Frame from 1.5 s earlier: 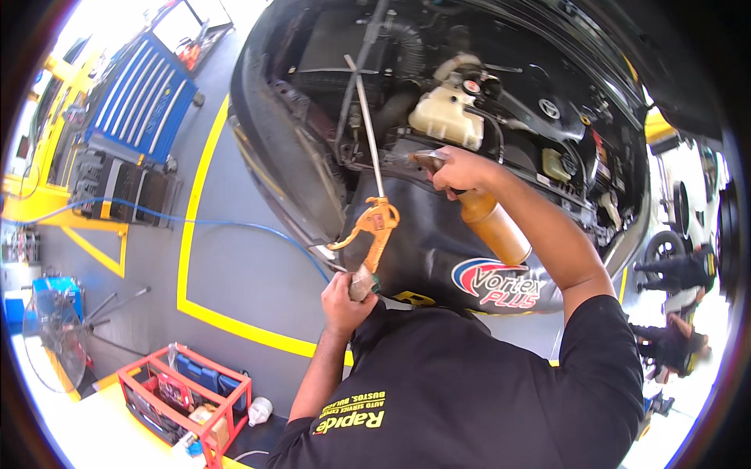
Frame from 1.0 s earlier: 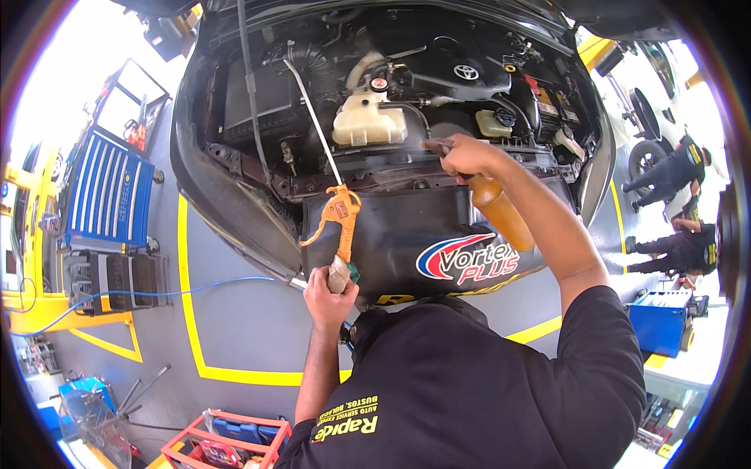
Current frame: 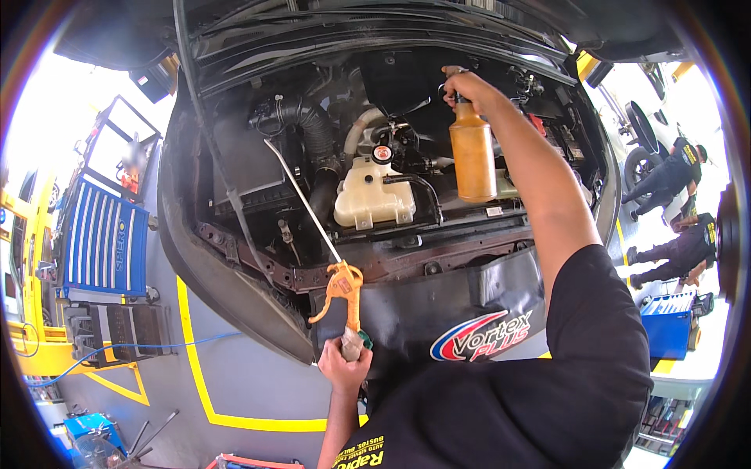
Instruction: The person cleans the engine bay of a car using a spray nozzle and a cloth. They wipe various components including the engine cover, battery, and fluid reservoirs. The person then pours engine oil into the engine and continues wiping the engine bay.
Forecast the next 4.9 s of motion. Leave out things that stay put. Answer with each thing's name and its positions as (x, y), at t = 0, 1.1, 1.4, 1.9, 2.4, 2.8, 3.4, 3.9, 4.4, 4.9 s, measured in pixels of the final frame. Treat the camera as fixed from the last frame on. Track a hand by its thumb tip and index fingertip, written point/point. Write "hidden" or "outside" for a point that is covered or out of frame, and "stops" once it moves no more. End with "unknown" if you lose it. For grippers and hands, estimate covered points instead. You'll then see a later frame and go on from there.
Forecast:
orange spray bottle: (472, 150) (310, 154) (401, 144) (425, 211) (484, 268) (566, 243) (568, 195) (559, 154) (581, 146) (608, 218)
orange air blow gun with long metal nozzle: (345, 281) (346, 277) (346, 274) (333, 274) (317, 265) (307, 273) (341, 273) (332, 284) (330, 288) (338, 277)
dirty beige and green cloth: (352, 345) (361, 340) (361, 339) (354, 337) (335, 330) (325, 335) (355, 338) (348, 341) (350, 342) (352, 329)
left hand: (361, 346)/(346, 341) (371, 344)/(350, 339) (369, 342)/(348, 338) (363, 341)/(343, 336) (344, 332)/(328, 329) (336, 338)/(321, 333) (361, 344)/(330, 328) (355, 349)/(320, 320) (349, 349)/(322, 320) (355, 338)/(330, 303)
right hand: (447, 94)/(442, 71) (243, 138)/(244, 137) (336, 123)/(332, 126) (357, 191)/(340, 184) (439, 216)/(416, 188) (556, 191)/(555, 194) (563, 147)/(556, 134) (553, 111)/(551, 109) (576, 102)/(572, 98) (599, 178)/(592, 168)

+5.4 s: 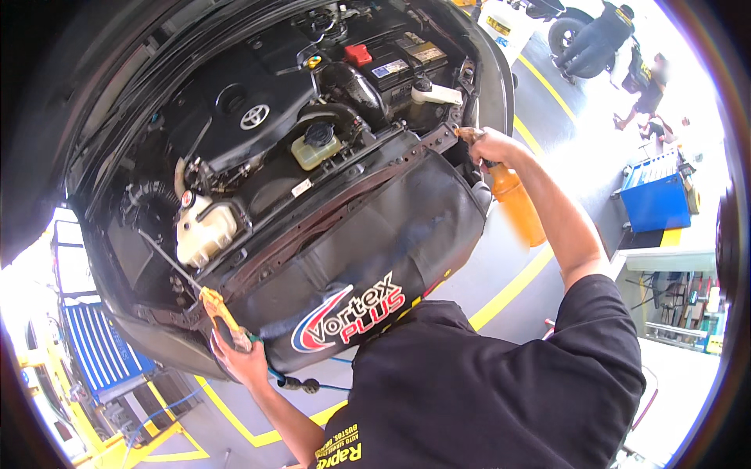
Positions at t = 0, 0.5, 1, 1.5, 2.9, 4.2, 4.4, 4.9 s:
orange spray bottle: (515, 202) (425, 246) (299, 285) (261, 323) (101, 350) (57, 282) hidden hidden
orange air blow gun with long metal nozzle: (214, 303) (225, 318) (251, 366) (255, 420) (139, 399) (94, 306) (86, 304) (82, 331)
dirty beige and green cloth: (242, 340) (258, 355) (276, 399) (285, 443) (151, 413) (91, 302) (85, 284) (82, 313)
left hand: (251, 344)/(212, 329) (264, 352)/(222, 345) (285, 397)/(242, 389) (293, 438)/(252, 439) (154, 413)/(140, 407) (92, 291)/(93, 304) (85, 287)/(85, 297) (84, 314)/(81, 323)
right hand: (477, 155)/(468, 151) (358, 227)/(343, 223) (236, 290)/(235, 287) (218, 300)/(194, 278) (91, 335)/(84, 328) (49, 300)/(49, 298) (70, 311)/(66, 312) (65, 324)/(65, 334)

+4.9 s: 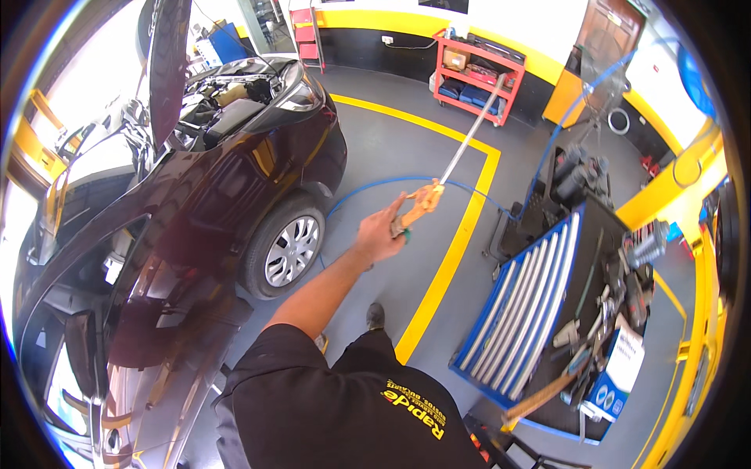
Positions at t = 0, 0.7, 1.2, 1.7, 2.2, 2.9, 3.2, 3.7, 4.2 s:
orange air blow gun with long metal nozzle: (427, 199) (471, 60) (412, 15) (355, 26) (323, 32) (303, 44) (295, 48) (282, 58) (283, 57)
dirty beige and green cloth: (399, 231) (451, 85) (267, 83) (298, 78) (292, 85) (274, 106) (233, 106) (230, 132) (205, 153)
left hand: (403, 233)/(402, 193) (448, 93)/(438, 75) (278, 82)/(265, 81) (311, 72)/(294, 75) (297, 78)/(285, 86) (281, 104)/(269, 106) (246, 104)/(236, 107) (234, 132)/(219, 137) (207, 148)/(200, 156)
right hand: (558, 387)/(583, 377) (464, 60)/(462, 60) (412, 16)/(412, 22) (358, 27)/(363, 28) (327, 32)/(330, 34) (308, 44)/(312, 45) (299, 48)/(304, 48) (286, 58)/(292, 58) (286, 56)/(293, 58)

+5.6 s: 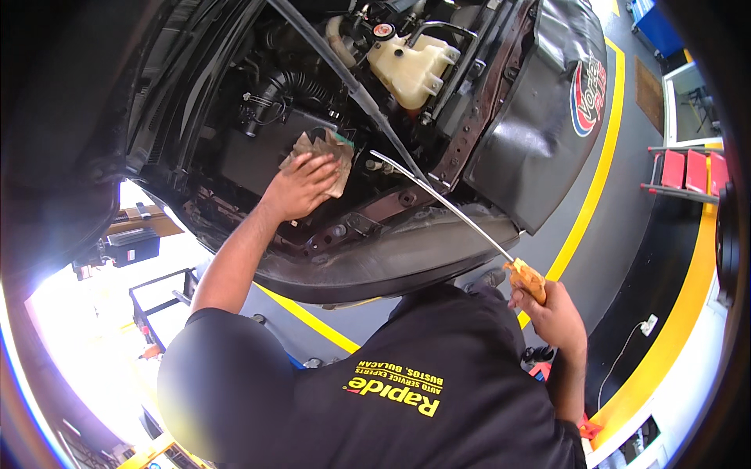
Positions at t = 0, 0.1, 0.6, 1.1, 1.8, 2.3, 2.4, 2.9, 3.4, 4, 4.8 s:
orange air blow gun with long metal nozzle: (524, 277) (507, 269) (484, 262) (473, 260) (442, 229) (422, 228) (408, 244) (383, 240) (460, 258) (560, 276) (580, 164)
dirty beige and green cloth: (323, 159) (332, 134) (306, 179) (323, 184) (235, 151) (193, 205) (221, 232) (210, 186) (259, 217) (302, 229) (349, 97)
left hand: (336, 189)/(344, 167) (339, 172)/(346, 147) (308, 205)/(330, 192) (321, 213)/(322, 207) (268, 153)/(251, 137) (210, 214)/(208, 202) (239, 241)/(241, 228) (226, 190)/(223, 183) (277, 225)/(279, 222) (315, 230)/(313, 229) (368, 107)/(366, 100)
right hand: (509, 292)/(512, 289) (499, 286)/(504, 282) (481, 275)/(492, 271) (473, 277)/(486, 278) (448, 252)/(459, 250) (419, 254)/(436, 250) (411, 263)/(426, 257) (380, 261)/(403, 254) (451, 277)/(472, 271) (557, 297)/(563, 293) (582, 179)/(585, 183)

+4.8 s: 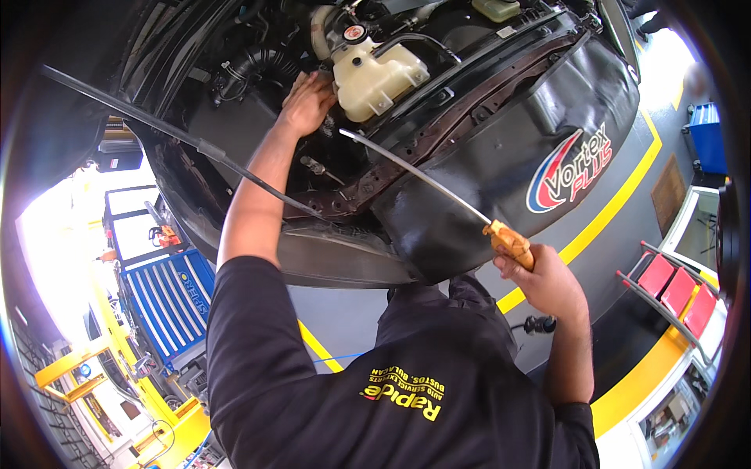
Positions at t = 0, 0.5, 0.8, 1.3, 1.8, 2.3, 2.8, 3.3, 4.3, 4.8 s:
orange air blow gun with long metal nozzle: (507, 242) (486, 267) (490, 282) (526, 308) (590, 285) (642, 240) (665, 185) (675, 132) (671, 100) (664, 89)
dirty beige and green cloth: (317, 87) (332, 134) (331, 115) (279, 95) (385, 153) (406, 129) (501, 58) (519, 47) (554, 20) outside
left hand: (331, 102)/(334, 94) (334, 172)/(336, 169) (332, 138)/(340, 128) (265, 100)/(265, 91) (405, 171)/(400, 152) (422, 151)/(406, 116) (509, 73)/(491, 50) (512, 63)/(513, 45) (573, 36)/(570, 24) (507, 1)/outside
right hand: (495, 261)/(507, 262) (473, 284)/(489, 289) (476, 298)/(488, 298) (507, 320)/(515, 323) (578, 298)/(579, 310) (637, 251)/(635, 260) (661, 196)/(660, 209) (674, 143)/(672, 149) (671, 105)/(665, 108) (663, 93)/(660, 101)

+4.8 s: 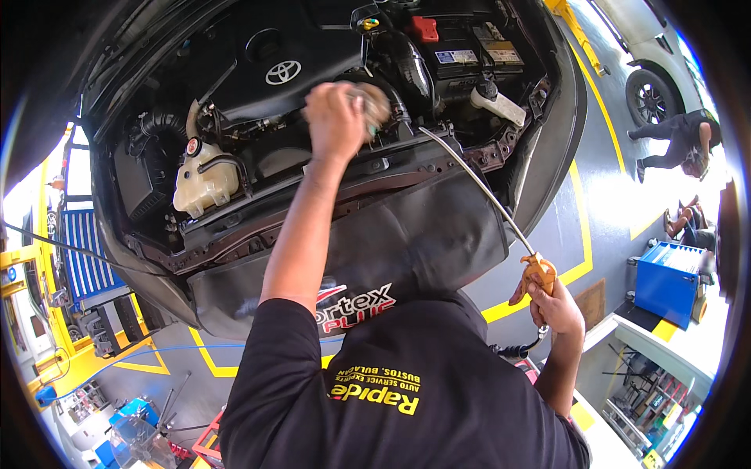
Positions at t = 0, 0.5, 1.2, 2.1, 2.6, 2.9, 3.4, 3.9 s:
orange air blow gun with long metal nozzle: (539, 272) (524, 254) (541, 260) (544, 255) (525, 201) (524, 188) (489, 165) (484, 154)
dirty beige and green cloth: (365, 108) (345, 103) (369, 75) (392, 76) (258, 101) (236, 104) (289, 79) (276, 68)
left hand: (373, 112)/(368, 100) (343, 101)/(333, 100) (382, 91)/(379, 78) (378, 90)/(375, 83) (288, 111)/(264, 112) (272, 82)/(231, 112) (326, 90)/(302, 67) (302, 80)/(286, 59)
right hand: (526, 279)/(521, 282) (513, 264)/(508, 267) (530, 267)/(523, 260) (535, 263)/(528, 251) (517, 245)/(507, 224) (510, 221)/(503, 199) (482, 178)/(479, 185) (475, 168)/(477, 187)

